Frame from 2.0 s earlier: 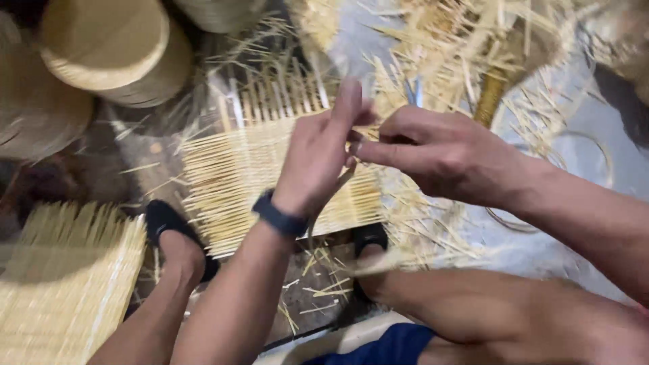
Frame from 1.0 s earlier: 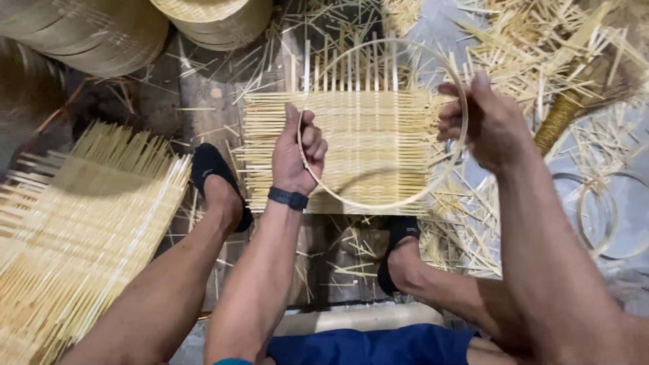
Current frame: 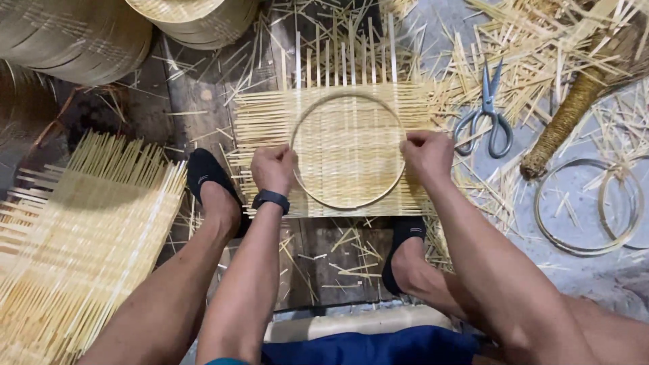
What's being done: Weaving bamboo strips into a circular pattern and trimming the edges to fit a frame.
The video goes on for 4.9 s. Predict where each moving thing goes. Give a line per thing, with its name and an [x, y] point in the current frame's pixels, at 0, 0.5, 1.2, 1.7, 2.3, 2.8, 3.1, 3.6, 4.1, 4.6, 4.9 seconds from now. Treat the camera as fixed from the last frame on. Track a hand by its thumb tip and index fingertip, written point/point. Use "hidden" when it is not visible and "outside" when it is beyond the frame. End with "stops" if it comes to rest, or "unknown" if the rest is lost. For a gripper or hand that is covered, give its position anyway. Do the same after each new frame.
thin bamboo hoop: [349, 150] [348, 152] [350, 157] [344, 174] [358, 170] [354, 177] [349, 174] [353, 164] [352, 164] [365, 126] [351, 162]
woven bamboo mat: [343, 147] [343, 147] [343, 147] [343, 147] [352, 156] [354, 162] [351, 160] [353, 159] [351, 162] [356, 124] [347, 162]
round wooden mold with handle: hidden hidden hidden hidden hidden hidden hidden hidden hidden [370, 123] [351, 162]
large metal scissors: [487, 112] [487, 112] [487, 112] [487, 112] [487, 112] [487, 112] [487, 112] [487, 112] [487, 112] [487, 112] [484, 125]
left hand: [291, 151]/[285, 149] [290, 157]/[282, 150] [294, 155]/[287, 153] [291, 170]/[286, 171] [345, 105]/[344, 103] [344, 108]/[339, 116] [341, 111]/[324, 127] [327, 99]/[328, 107] [308, 115]/[306, 129] [355, 159]/[351, 157] [326, 185]/[318, 175]
right hand: [404, 142]/[410, 137] [403, 146]/[408, 141] [408, 139]/[411, 141] [395, 165]/[402, 159] [344, 223]/[333, 181] [359, 113]/[359, 116] [375, 115]/[377, 119] [349, 104]/[359, 124] [365, 96]/[369, 95] [504, 158]/[508, 157] [461, 158]/[492, 149]

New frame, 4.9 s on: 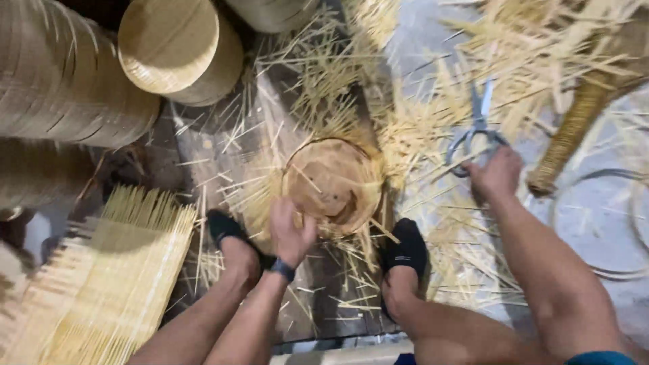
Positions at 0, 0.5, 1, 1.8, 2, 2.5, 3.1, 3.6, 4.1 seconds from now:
thin bamboo hoop: [334, 187] [336, 181] [338, 187] [336, 188] [337, 184] [338, 197] [332, 200] [341, 199] [339, 193]
woven bamboo mat: [330, 187] [334, 183] [336, 189] [334, 190] [336, 187] [336, 197] [331, 198] [339, 197] [337, 193]
round wooden mold with handle: [334, 187] [337, 181] [340, 186] [339, 188] [340, 184] [341, 197] [336, 198] [344, 200] [341, 191]
large metal scissors: [479, 130] [475, 139] [393, 194] [400, 171] [398, 166] [406, 168] [392, 165] [395, 153] [411, 179]
left hand: [309, 212]/[301, 203] [354, 206]/[336, 154] [352, 204]/[313, 166] [342, 211]/[331, 161] [343, 212]/[333, 161] [341, 214]/[342, 169] [361, 205]/[304, 168] [353, 224]/[329, 164] [365, 196]/[317, 169]
right hand: [466, 162]/[501, 150] [462, 170]/[486, 160] [381, 210]/[393, 223] [405, 185]/[425, 167] [410, 185]/[423, 169] [420, 174]/[431, 169] [392, 181]/[412, 155] [408, 174]/[418, 157] [412, 200]/[439, 178]

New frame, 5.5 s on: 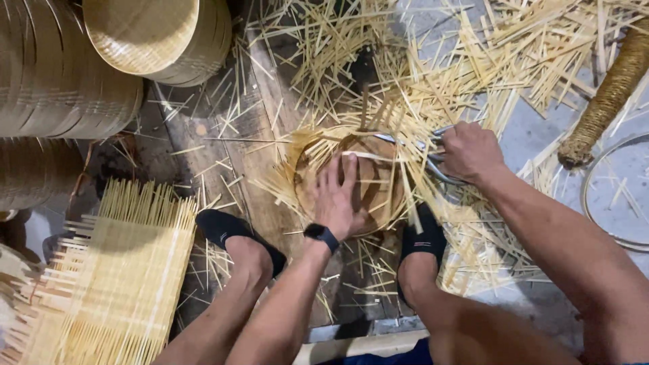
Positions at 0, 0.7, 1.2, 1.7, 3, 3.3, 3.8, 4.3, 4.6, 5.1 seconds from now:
thin bamboo hoop: [350, 185] [344, 179] [348, 180] [353, 177] [352, 188] [349, 171] [341, 168] [376, 179] [373, 190] [366, 186]
round wooden mold with handle: [352, 185] [346, 179] [349, 180] [353, 177] [352, 188] [350, 169] [343, 168] [377, 181] [373, 192] [366, 188]
large metal scissors: [426, 148] [424, 149] [427, 135] [421, 142] [418, 140] [535, 160] [498, 169] [512, 106] [495, 113] [495, 113]
left hand: [366, 210]/[351, 153] [363, 200]/[326, 162] [374, 200]/[341, 159] [378, 197]/[361, 158] [357, 223]/[367, 190] [375, 183]/[352, 156] [362, 181]/[335, 149] [349, 148]/[335, 141] [381, 129]/[374, 126] [311, 157]/[305, 172]
right hand: [448, 155]/[454, 142] [448, 159]/[445, 152] [459, 148]/[458, 136] [423, 155]/[454, 146] [446, 149]/[454, 147] [546, 185]/[570, 177] [507, 167]/[510, 163] [509, 138]/[520, 133] [419, 169]/[422, 168] [419, 190]/[424, 189]

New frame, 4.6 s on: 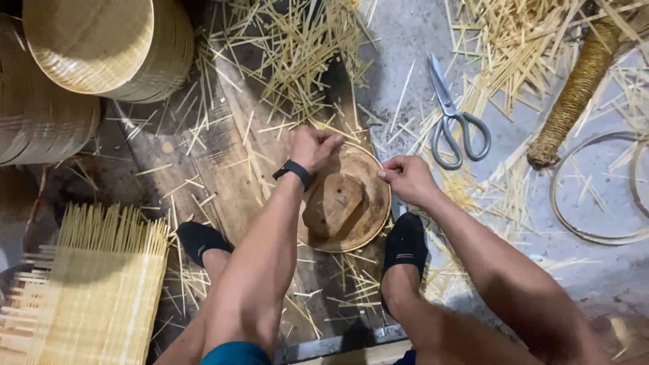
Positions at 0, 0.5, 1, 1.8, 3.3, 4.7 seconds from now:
thin bamboo hoop: [337, 197] [332, 192] [337, 191] [337, 160] [149, 49] [120, 43]
woven bamboo mat: hidden hidden hidden [329, 157] [149, 49] [120, 43]
round wooden mold with handle: [338, 199] [332, 194] [333, 192] [342, 170] [444, 170] [357, 173]
woven bamboo mat: [91, 294] [91, 294] [91, 294] [91, 294] [91, 294] outside
left hand: [339, 136]/[334, 132] [274, 167]/[270, 182] [277, 194]/[283, 193] [301, 226]/[287, 202] [151, 140]/[157, 121] [169, 313]/[136, 291]
right hand: [380, 173]/[384, 171] [382, 193]/[388, 192] [389, 190]/[383, 194] [331, 230]/[367, 138] [459, 202]/[475, 155] [396, 195]/[391, 184]

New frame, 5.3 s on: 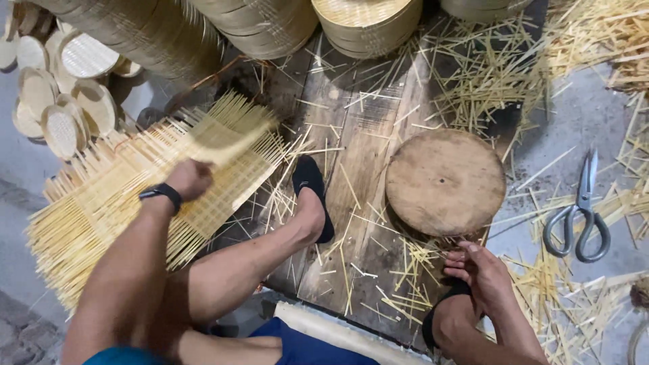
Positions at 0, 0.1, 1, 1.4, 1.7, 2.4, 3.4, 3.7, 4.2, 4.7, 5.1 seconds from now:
woven bamboo mat: [167, 182] [173, 144] [475, 182] [475, 178] [475, 178] [476, 184] [477, 188] [478, 185] [478, 186] [469, 191] [469, 191]
thin bamboo hoop: outside outside outside outside outside outside outside outside outside outside [599, 358]
left hand: [209, 178]/[211, 166] [198, 152]/[200, 148] [474, 249]/[471, 219] [444, 208]/[432, 180] [440, 188]/[423, 161] [422, 190]/[409, 167] [439, 249]/[471, 212] [439, 250]/[470, 212] [438, 250]/[469, 209] outside [537, 161]/[511, 233]
right hand: [473, 245]/[460, 245] [479, 245]/[465, 244] [538, 234]/[529, 231] [609, 272]/[592, 262] [553, 226]/[562, 221] [489, 218]/[531, 205] outside outside outside outside [531, 226]/[546, 240]

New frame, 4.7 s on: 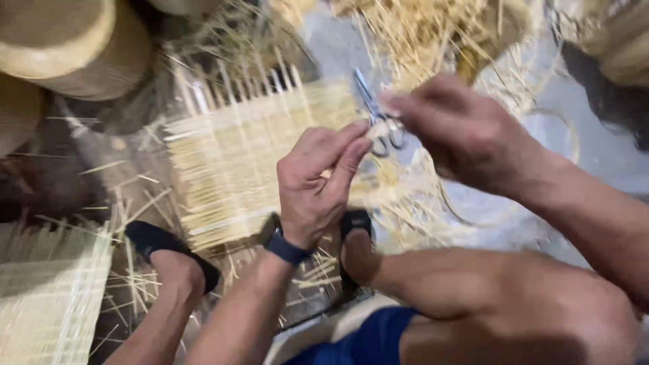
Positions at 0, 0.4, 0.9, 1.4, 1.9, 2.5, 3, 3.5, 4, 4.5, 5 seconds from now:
woven bamboo mat: [259, 157] [259, 157] [259, 157] [259, 157] [259, 157] [259, 157] [259, 157] [265, 146] [259, 142] [257, 164] [267, 166]
thin bamboo hoop: [406, 182] [345, 235] [268, 115] [264, 146] [266, 165] [267, 166] [272, 171] [273, 165] [270, 153] [261, 171] [270, 173]
left hand: [370, 154]/[361, 121] [225, 121]/[267, 186] [164, 157]/[190, 161] [166, 153]/[188, 157] [209, 183]/[203, 180] [213, 186]/[205, 183] [214, 191]/[207, 187] [245, 121]/[238, 108] [242, 103]/[245, 101] [240, 112]/[236, 130] [229, 120]/[228, 133]
right hand: [415, 124]/[383, 100] [274, 171]/[289, 174] [347, 79]/[325, 104] [328, 110]/[323, 103] [311, 142]/[312, 126] [310, 142]/[316, 136] [318, 147]/[323, 146] [260, 237]/[251, 181] [260, 148]/[260, 131] [255, 111]/[257, 109] [282, 109]/[275, 118]

